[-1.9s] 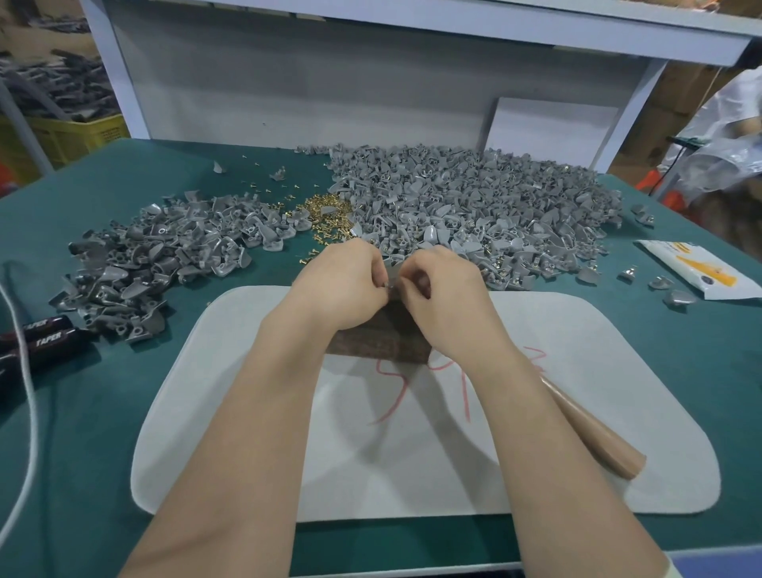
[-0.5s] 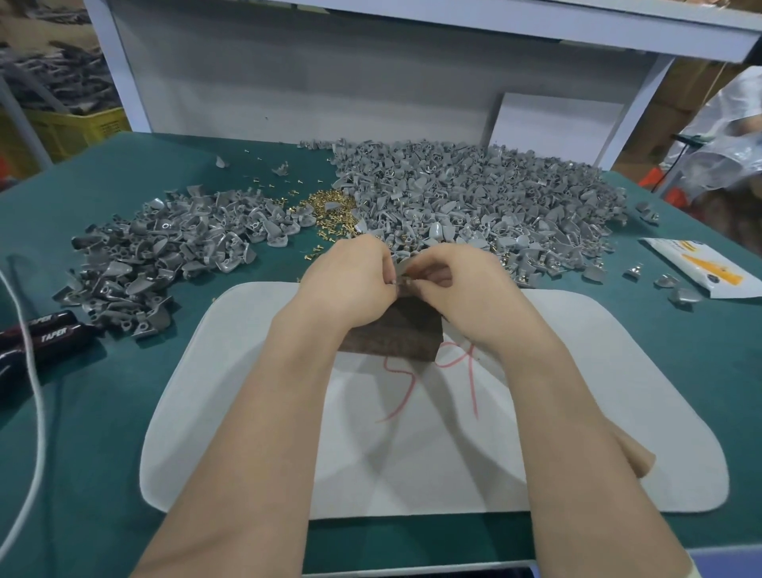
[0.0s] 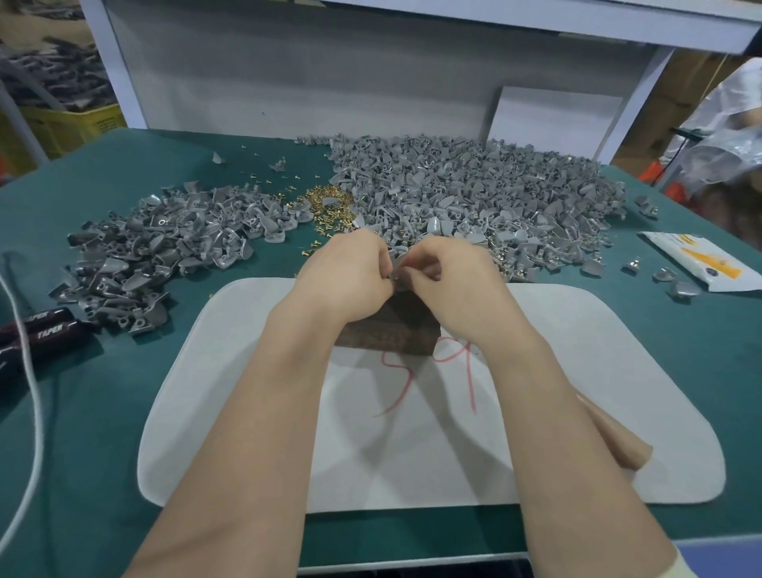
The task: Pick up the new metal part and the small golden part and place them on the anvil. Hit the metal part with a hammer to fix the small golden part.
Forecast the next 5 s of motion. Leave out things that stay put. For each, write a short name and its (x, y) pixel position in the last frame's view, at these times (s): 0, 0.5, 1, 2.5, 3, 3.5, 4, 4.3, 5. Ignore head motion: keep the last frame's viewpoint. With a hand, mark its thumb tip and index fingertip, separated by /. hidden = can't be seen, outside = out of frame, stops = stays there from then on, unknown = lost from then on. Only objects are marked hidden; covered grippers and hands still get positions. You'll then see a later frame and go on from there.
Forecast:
wooden-handled hammer: (610, 429) (610, 429) (457, 271) (444, 237) (435, 229) (433, 248) (456, 210) (419, 258) (415, 248)
small gray metal part: (396, 277) (400, 273) (397, 280) (364, 270) (363, 271) (363, 271) (364, 269) (387, 259) (404, 279)
left hand: (402, 279)/(392, 279) (397, 280)/(392, 283) (391, 283)/(385, 280) (363, 269)/(342, 267) (358, 267)/(340, 267) (363, 270)/(346, 271) (358, 271)/(344, 273) (382, 263)/(373, 268) (398, 280)/(395, 280)
right hand: (403, 267)/(395, 267) (410, 262)/(405, 255) (462, 298)/(471, 298) (438, 249)/(417, 203) (433, 248)/(413, 202) (428, 259)/(407, 220) (456, 226)/(441, 199) (418, 265)/(421, 274) (431, 272)/(406, 263)

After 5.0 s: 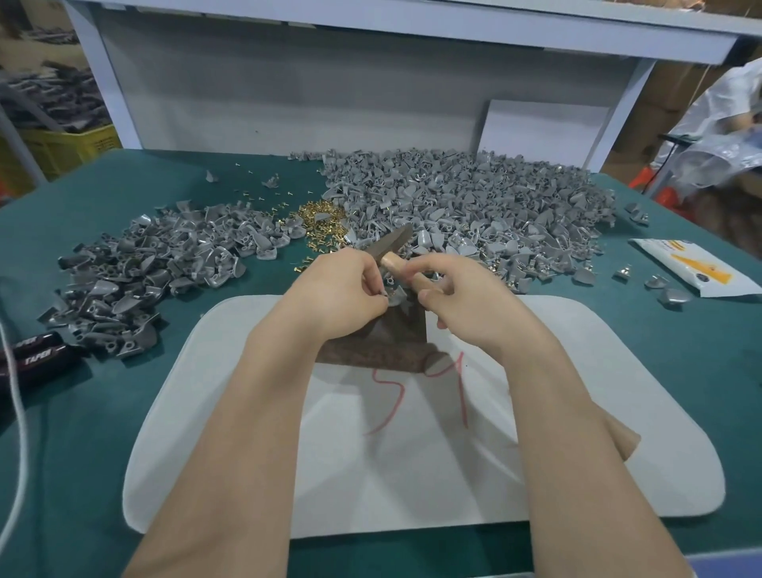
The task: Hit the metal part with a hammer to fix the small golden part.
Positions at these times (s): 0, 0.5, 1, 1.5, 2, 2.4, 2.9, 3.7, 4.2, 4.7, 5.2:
wooden-handled hammer: (399, 267) (415, 244) (413, 243) (412, 245) (431, 251) (419, 262) (420, 275) (445, 257) (421, 254) stops
small gray metal part: (394, 294) (396, 296) (396, 292) (394, 290) (368, 263) (360, 274) (363, 280) (363, 279) (405, 289) (403, 290) (402, 296)
left hand: (388, 295)/(385, 296) (392, 301)/(388, 304) (399, 295)/(384, 300) (393, 295)/(385, 300) (365, 263)/(368, 257) (361, 275)/(360, 280) (357, 272)/(364, 279) (357, 265)/(355, 264) (400, 286)/(405, 284) (396, 291)/(403, 290) (393, 289)/(400, 288)
right hand: (421, 287)/(396, 278) (387, 289)/(393, 287) (401, 277)/(399, 280) (393, 278)/(392, 282) (437, 272)/(426, 236) (421, 277)/(407, 240) (423, 288)/(405, 257) (453, 282)/(417, 236) (408, 286)/(403, 293) (402, 296)/(404, 307) (410, 290)/(396, 298)

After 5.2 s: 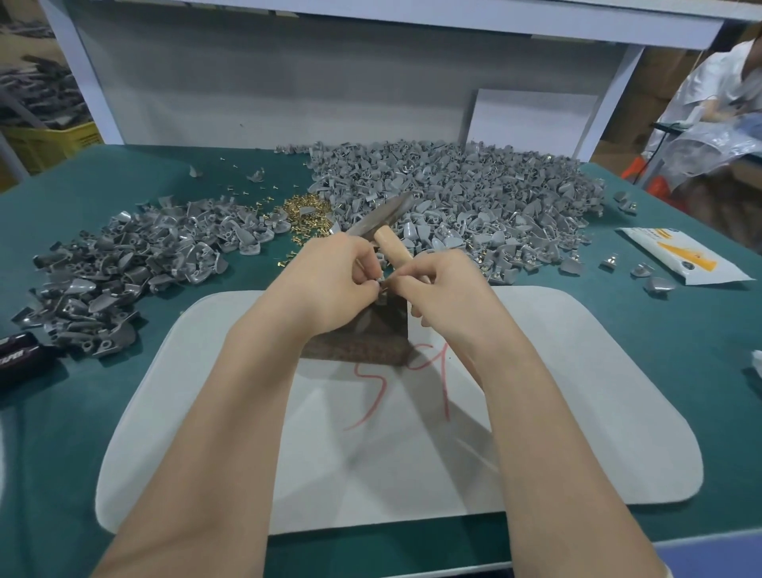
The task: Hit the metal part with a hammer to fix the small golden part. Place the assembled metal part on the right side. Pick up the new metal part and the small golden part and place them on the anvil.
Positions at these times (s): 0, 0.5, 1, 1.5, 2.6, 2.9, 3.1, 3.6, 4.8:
wooden-handled hammer: (395, 249) (406, 246) (408, 279) (405, 286) (594, 450) stops
small gray metal part: (383, 290) (367, 272) (377, 287) (383, 291) (395, 276) (397, 280) (398, 278) (392, 282) (385, 287)
left hand: (374, 283)/(381, 281) (364, 265)/(365, 264) (375, 283)/(373, 280) (377, 290)/(375, 288) (389, 277)/(397, 272) (388, 279)/(398, 278) (391, 279)/(399, 277) (387, 278)/(387, 274) (388, 289)/(385, 286)
right hand: (392, 283)/(377, 291) (414, 261)/(419, 232) (412, 284)/(424, 309) (415, 298)/(416, 306) (403, 276)/(393, 276) (401, 281)/(406, 289) (405, 280)/(408, 289) (407, 276)/(403, 277) (403, 282)/(380, 277)

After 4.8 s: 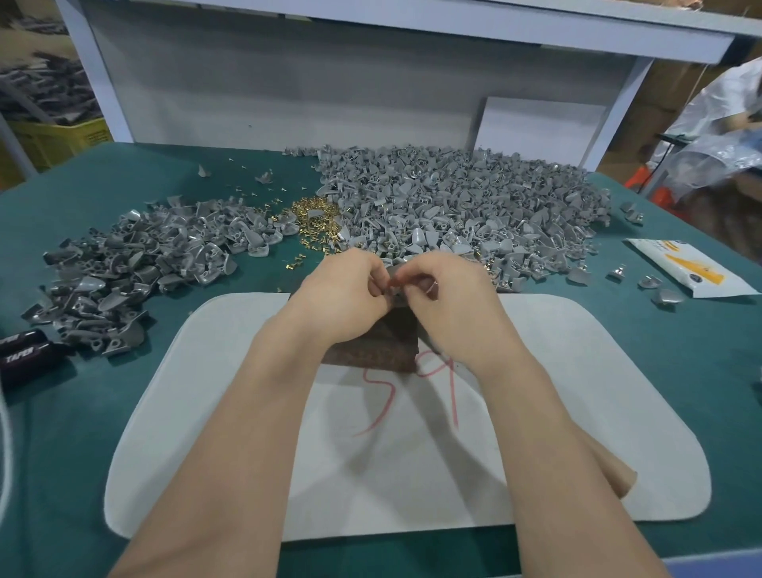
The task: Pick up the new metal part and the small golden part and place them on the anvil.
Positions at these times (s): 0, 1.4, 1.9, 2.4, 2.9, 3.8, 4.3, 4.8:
dark metal anvil block: (377, 344) (377, 344) (377, 344) (377, 344) (377, 344) (404, 300) (397, 307) (397, 307)
small gray metal part: (395, 293) (397, 292) (397, 293) (391, 283) (379, 269) (425, 257) (390, 282) (393, 280)
left hand: (397, 295)/(395, 292) (400, 293)/(389, 296) (403, 292)/(390, 294) (394, 289)/(388, 288) (375, 269)/(374, 267) (420, 314)/(364, 238) (383, 284)/(386, 275) (382, 278)/(388, 279)
right hand: (413, 288)/(390, 282) (400, 287)/(397, 291) (404, 286)/(395, 286) (405, 276)/(390, 274) (385, 261)/(381, 264) (431, 240)/(427, 242) (397, 271)/(389, 273) (405, 266)/(393, 265)

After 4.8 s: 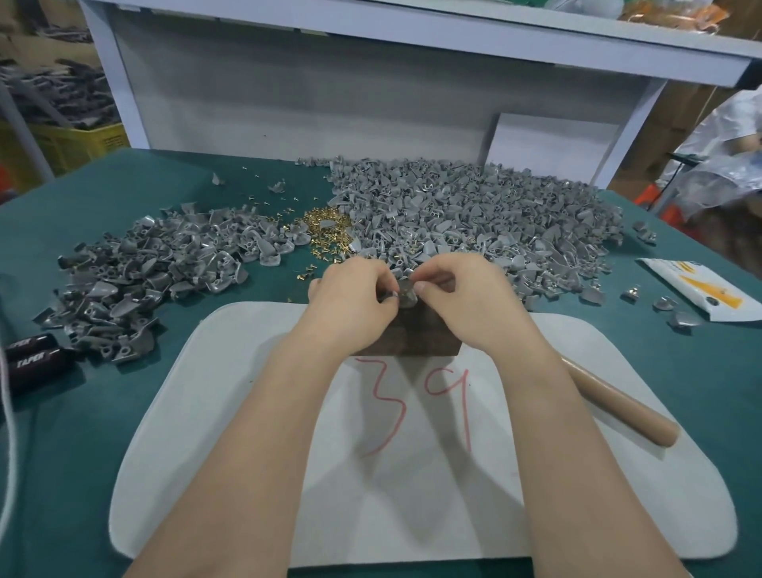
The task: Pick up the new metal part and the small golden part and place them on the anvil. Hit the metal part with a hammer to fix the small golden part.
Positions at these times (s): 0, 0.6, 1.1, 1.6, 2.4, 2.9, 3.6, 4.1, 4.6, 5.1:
wooden-handled hammer: (587, 385) (587, 385) (470, 303) (462, 243) (448, 250) (428, 259) (447, 233) (423, 248) (416, 249) (412, 252)
small gray metal part: (406, 294) (408, 298) (406, 300) (387, 289) (383, 285) (383, 285) (405, 291) stops
left hand: (395, 292)/(401, 294) (394, 293)/(401, 297) (400, 297)/(398, 301) (378, 285)/(373, 292) (379, 281)/(368, 291) (379, 281)/(369, 289) (394, 288)/(387, 295) (400, 285)/(391, 291) (395, 292)/(391, 297) (400, 290)/(390, 297)
right hand: (418, 281)/(406, 279) (440, 262)/(433, 264) (470, 307)/(481, 333) (464, 267)/(450, 224) (447, 255)/(430, 220) (439, 263)/(420, 228) (441, 278)/(414, 269) (404, 280)/(397, 258) (405, 282)/(394, 274) (407, 284)/(396, 278)

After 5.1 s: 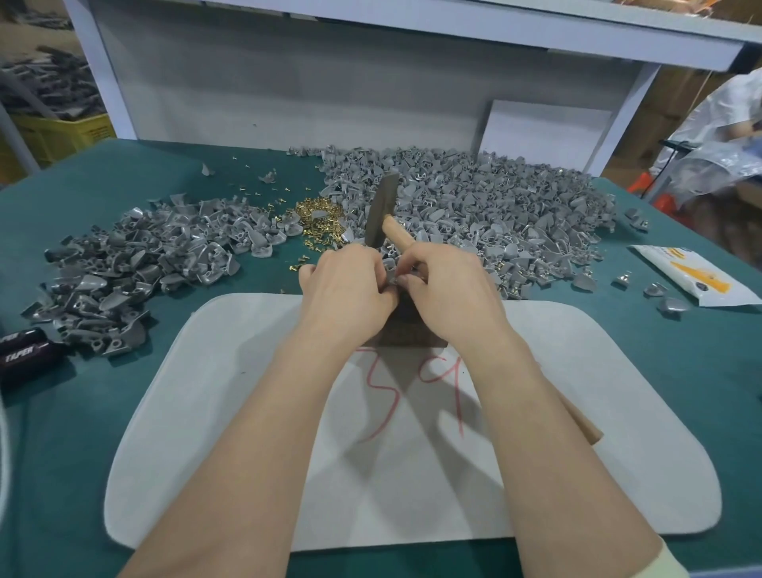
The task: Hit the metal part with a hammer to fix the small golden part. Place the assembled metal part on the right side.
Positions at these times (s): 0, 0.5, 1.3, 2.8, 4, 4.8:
wooden-handled hammer: (399, 236) (388, 237) (387, 242) (433, 263) (438, 249) (448, 248)
left hand: (393, 279)/(382, 286) (391, 280)/(382, 283) (390, 279)/(384, 284) (376, 275)/(368, 279) stops
right hand: (400, 273)/(388, 267) (409, 273)/(380, 262) (406, 276)/(386, 276) (442, 274)/(414, 236) (447, 259)/(427, 213) (452, 258)/(435, 219)

